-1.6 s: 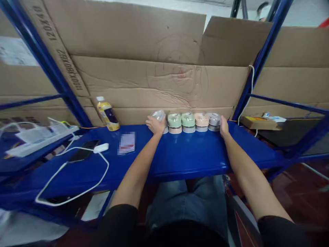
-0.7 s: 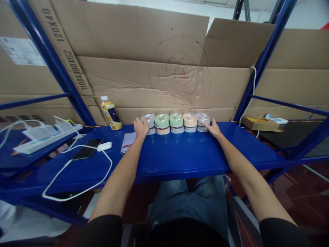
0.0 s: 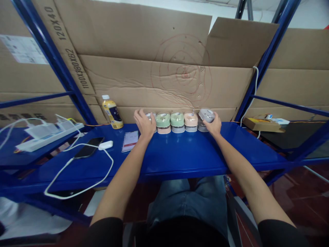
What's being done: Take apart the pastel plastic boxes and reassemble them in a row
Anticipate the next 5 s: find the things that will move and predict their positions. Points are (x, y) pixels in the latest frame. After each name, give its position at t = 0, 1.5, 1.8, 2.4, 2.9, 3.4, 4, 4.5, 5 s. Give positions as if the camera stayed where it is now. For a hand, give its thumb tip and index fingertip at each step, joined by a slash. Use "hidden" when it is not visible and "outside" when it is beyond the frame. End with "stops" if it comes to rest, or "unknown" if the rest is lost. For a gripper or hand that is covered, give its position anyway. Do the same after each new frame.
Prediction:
gray plastic soap box: (207, 115) (186, 139) (187, 138) (179, 122) (188, 138) (188, 138) (196, 140) (223, 127) (212, 123)
left hand: (151, 114)/(144, 109) (186, 148)/(186, 131) (185, 144)/(186, 140) (176, 129)/(176, 126) (187, 148)/(186, 136) (189, 151)/(183, 128) (187, 147)/(183, 131) (187, 146)/(186, 137) (187, 147)/(186, 138)
right hand: (204, 120)/(213, 112) (189, 135)/(189, 128) (200, 125)/(198, 123) (206, 120)/(202, 122) (198, 127)/(197, 123) (185, 148)/(184, 133) (198, 150)/(196, 133) (222, 125)/(230, 123) (210, 122)/(215, 116)

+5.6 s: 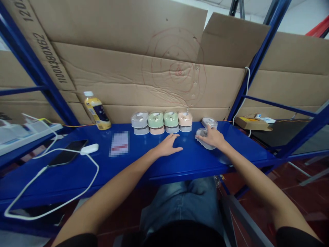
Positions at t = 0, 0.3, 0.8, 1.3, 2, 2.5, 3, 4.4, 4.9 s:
gray plastic soap box: (204, 139) (188, 143) (185, 142) (184, 142) (184, 143) (199, 145) (199, 125) stops
pink plastic soap box: (185, 119) (185, 119) (185, 119) (185, 119) (185, 119) (185, 119) (185, 119) (184, 144) (182, 141)
left hand: (183, 149)/(181, 136) (183, 155)/(180, 129) (183, 146)/(183, 143) (183, 147)/(182, 137) (185, 154)/(180, 130) (181, 146)/(180, 133) (182, 146)/(181, 135) (181, 155)/(181, 134) (182, 149)/(182, 136)
right hand: (197, 136)/(205, 128) (185, 148)/(184, 131) (194, 128)/(196, 122) (195, 131)/(194, 120) (183, 153)/(175, 136) (201, 156)/(200, 138) (203, 128)/(203, 124) (192, 156)/(185, 135) (192, 132)/(192, 124)

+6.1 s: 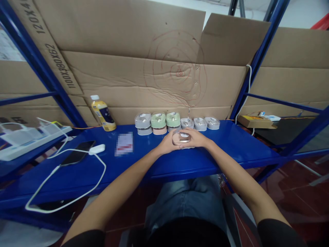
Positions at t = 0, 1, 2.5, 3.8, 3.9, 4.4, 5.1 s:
pink plastic soap box: (183, 139) (235, 132) (214, 117) stops
gray plastic soap box: (187, 123) (187, 123) (185, 124) (185, 132) (181, 127) (187, 141) (185, 141)
left hand: (184, 147)/(179, 129) (186, 149)/(185, 136) (186, 149)/(186, 140) (181, 137)/(182, 134) (179, 134)/(179, 131) (187, 153)/(181, 129) (186, 153)/(181, 129)
right hand: (181, 148)/(178, 132) (233, 132)/(240, 128) (184, 130)/(185, 120) (195, 128)/(197, 121) (196, 127)/(198, 121) (190, 149)/(183, 132) (184, 151)/(179, 135)

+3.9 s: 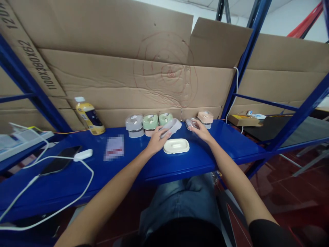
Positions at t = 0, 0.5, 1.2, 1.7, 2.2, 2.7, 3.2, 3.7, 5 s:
gray plastic soap box: (171, 128) (178, 141) (176, 142) (183, 136) (175, 125) stops
green plastic soap box: (166, 119) (166, 119) (166, 119) (166, 119) (166, 119) (166, 115) (178, 142) stops
left hand: (172, 135)/(172, 132) (180, 153)/(174, 130) (179, 154)/(173, 129) (175, 142)/(174, 133) (171, 139)/(171, 134) (163, 130)/(161, 128) (174, 151)/(171, 131) (176, 153)/(175, 132) (178, 153)/(174, 132)
right hand: (188, 127)/(190, 121) (183, 149)/(176, 133) (177, 152)/(171, 136) (186, 144)/(188, 131) (171, 123)/(177, 121) (165, 119)/(174, 114) (185, 150)/(178, 134) (180, 146)/(178, 132) (178, 150)/(174, 134)

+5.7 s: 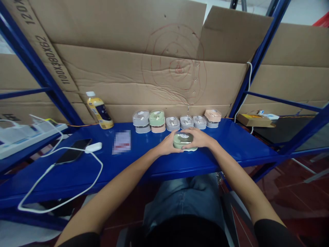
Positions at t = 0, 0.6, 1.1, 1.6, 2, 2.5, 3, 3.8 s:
gray plastic soap box: (173, 123) (173, 123) (173, 123) (173, 123) (173, 123) (173, 123) (174, 134) (180, 138)
green plastic soap box: (184, 140) (182, 140) (182, 141) (187, 140) (197, 114) (199, 116) stops
left hand: (183, 152)/(180, 130) (182, 153)/(178, 129) (182, 153)/(179, 130) (182, 148)/(178, 130) (179, 141)/(176, 131) (173, 134)/(172, 129) (169, 127)/(166, 124) (180, 144)/(180, 140)
right hand: (183, 150)/(179, 133) (181, 151)/(178, 133) (182, 151)/(179, 133) (191, 149)/(188, 131) (194, 117)/(203, 112) (178, 124)/(181, 115) (171, 141)/(176, 129) (192, 129)/(193, 122)

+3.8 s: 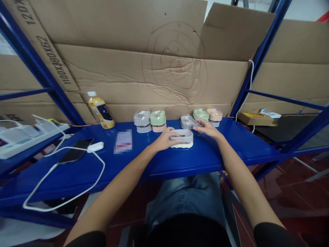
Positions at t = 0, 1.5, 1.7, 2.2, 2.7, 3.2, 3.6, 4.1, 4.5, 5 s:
gray plastic soap box: (181, 137) (182, 136) (181, 136) (174, 129) (174, 124) stops
green plastic soap box: (158, 117) (158, 117) (158, 117) (160, 116) (160, 116) (180, 134) (180, 141) (182, 140) (179, 135) (183, 140)
left hand: (181, 143)/(181, 139) (171, 137)/(172, 123) (162, 130)/(166, 121) (168, 119)/(158, 112) (168, 121)/(159, 109) (179, 144)/(180, 124) (181, 153)/(177, 128) (181, 149)/(183, 143) (179, 142)/(176, 129) (182, 151)/(175, 126)
right hand: (193, 128)/(194, 121) (186, 149)/(186, 129) (188, 146)/(191, 143) (175, 147)/(174, 142) (174, 146)/(174, 140) (182, 139)/(182, 122) (181, 154)/(177, 134) (195, 120)/(194, 122) (194, 122)/(193, 119) (183, 146)/(181, 132)

